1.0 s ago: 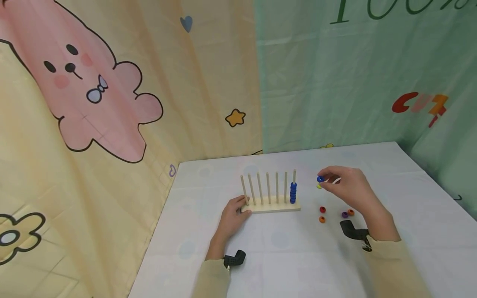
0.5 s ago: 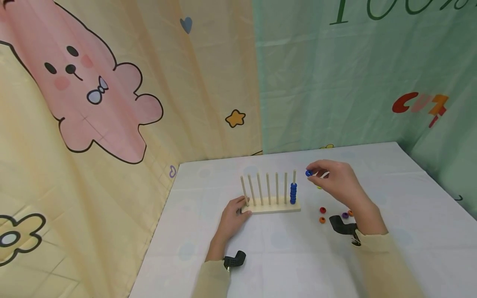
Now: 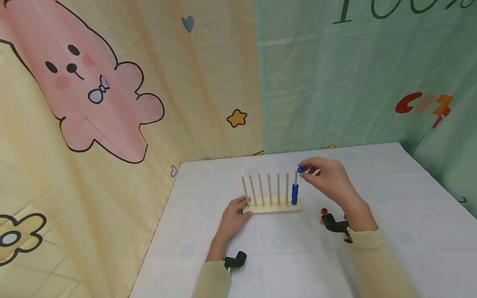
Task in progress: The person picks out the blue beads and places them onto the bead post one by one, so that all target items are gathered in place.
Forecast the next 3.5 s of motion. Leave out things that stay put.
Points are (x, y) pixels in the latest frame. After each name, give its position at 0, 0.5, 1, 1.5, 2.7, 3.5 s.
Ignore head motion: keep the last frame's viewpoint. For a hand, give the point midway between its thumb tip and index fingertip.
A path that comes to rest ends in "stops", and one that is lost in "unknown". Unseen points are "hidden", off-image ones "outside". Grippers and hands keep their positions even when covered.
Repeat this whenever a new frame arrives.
blue bead: (301, 170) (296, 171) (296, 171) (296, 175) (295, 184) (295, 184)
right hand: (299, 172) (295, 174) (295, 174) (295, 178) (294, 186) (294, 186)

